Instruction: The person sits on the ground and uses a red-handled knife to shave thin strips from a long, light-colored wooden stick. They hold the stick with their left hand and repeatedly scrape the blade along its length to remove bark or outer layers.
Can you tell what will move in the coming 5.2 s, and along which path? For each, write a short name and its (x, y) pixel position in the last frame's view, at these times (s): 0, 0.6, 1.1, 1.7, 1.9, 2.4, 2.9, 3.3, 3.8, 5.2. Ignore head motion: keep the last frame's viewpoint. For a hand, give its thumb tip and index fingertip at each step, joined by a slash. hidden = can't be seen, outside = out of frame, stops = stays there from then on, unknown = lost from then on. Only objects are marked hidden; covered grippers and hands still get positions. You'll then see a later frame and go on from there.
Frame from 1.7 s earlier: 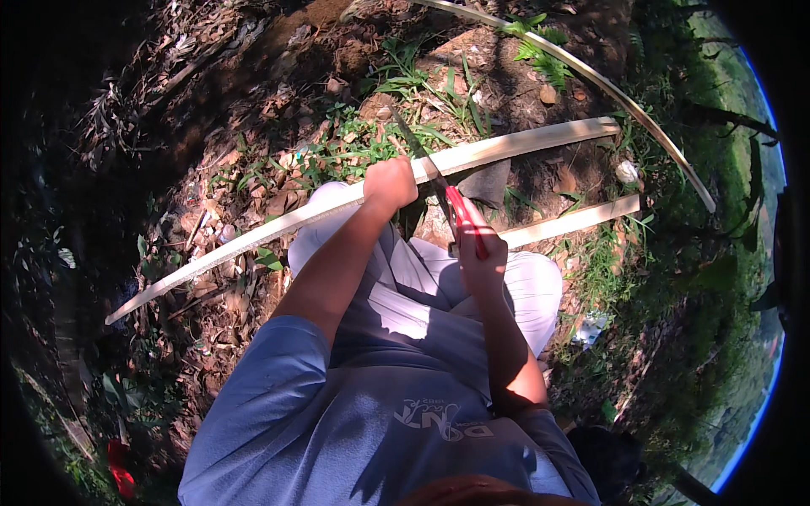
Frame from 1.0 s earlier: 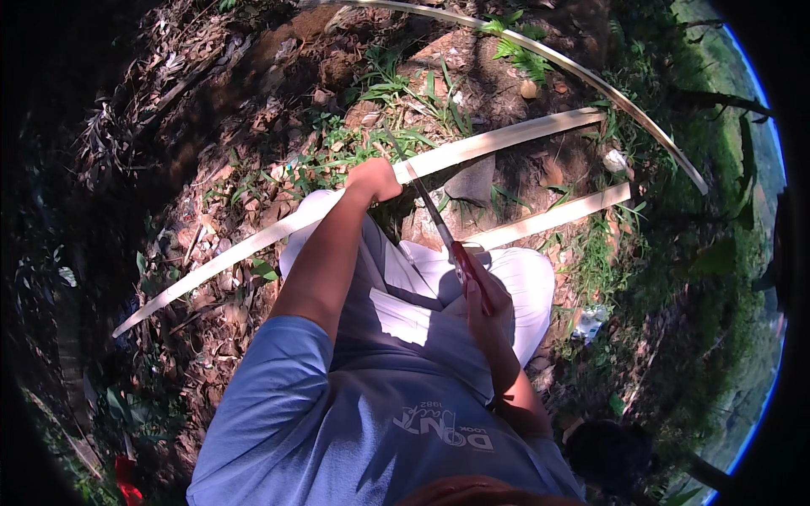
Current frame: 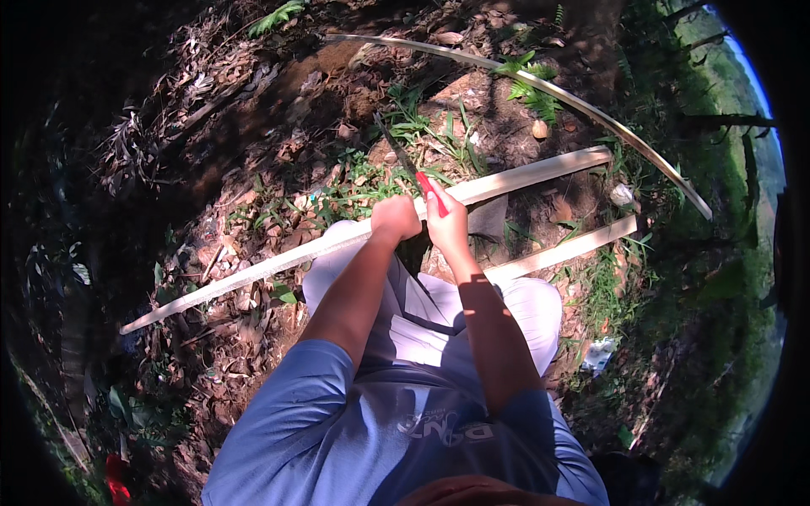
red-handled saw knife: (413, 171) (467, 283) (415, 174) (477, 295) (458, 258) (414, 168) (460, 273) (472, 280) (411, 170) (416, 176)
right hand: (425, 197)/(427, 182) (496, 336)/(494, 310) (422, 194)/(424, 179) (503, 347)/(504, 317) (480, 301)/(479, 278) (420, 190)/(423, 177) (483, 314)/(484, 290) (498, 332)/(498, 304) (420, 192)/(423, 179) (425, 201)/(428, 188)

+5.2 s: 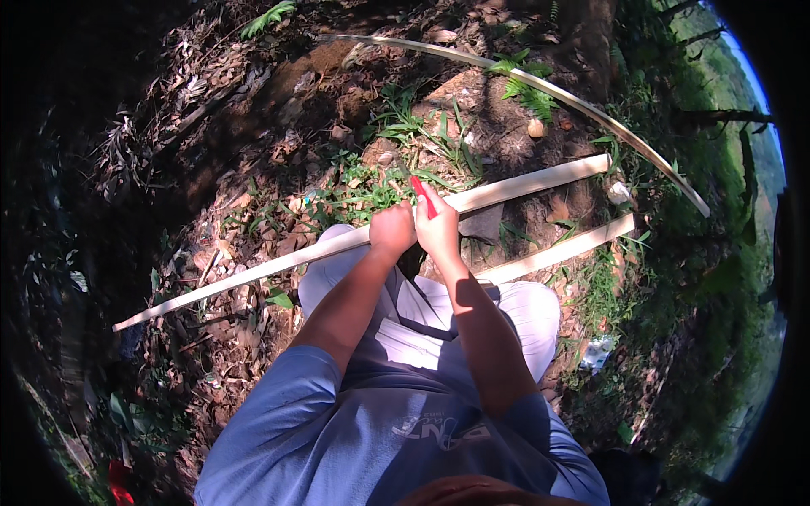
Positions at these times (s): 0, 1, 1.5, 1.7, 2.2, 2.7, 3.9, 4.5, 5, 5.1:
red-handled saw knife: (413, 178) (468, 288) (442, 241) (425, 201) (426, 204) (432, 216) (451, 280) (420, 209) (410, 189) (413, 198)
left hand: (411, 221)/(402, 219) (406, 226)/(402, 222) (409, 231)/(401, 229) (407, 230)/(400, 227) (405, 223)/(400, 221) (407, 246)/(403, 240) (393, 233)/(391, 232) (400, 231)/(391, 228) stops
right hand: (422, 204)/(425, 191) (496, 344)/(497, 318) (456, 277)/(459, 255) (432, 231)/(434, 211) (437, 233)/(440, 211) (439, 246)/(444, 225) (479, 329)/(480, 302) (431, 236)/(434, 215) (430, 228)/(433, 207) (436, 244)/(439, 223)

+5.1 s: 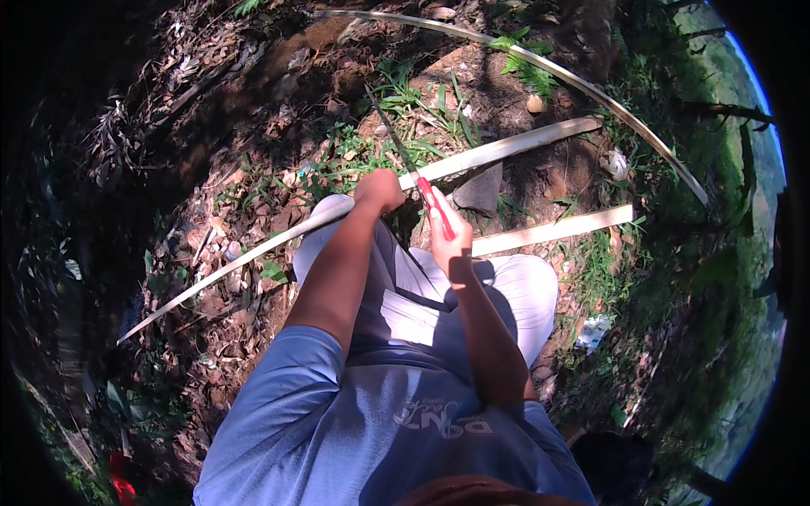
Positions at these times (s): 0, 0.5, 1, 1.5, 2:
red-handled saw knife: (410, 166) (458, 250) (439, 214) (432, 196) (433, 191)
right hand: (434, 214)/(437, 192) (490, 303)/(487, 274) (460, 242)/(461, 229) (454, 227)/(453, 202) (453, 217)/(451, 197)

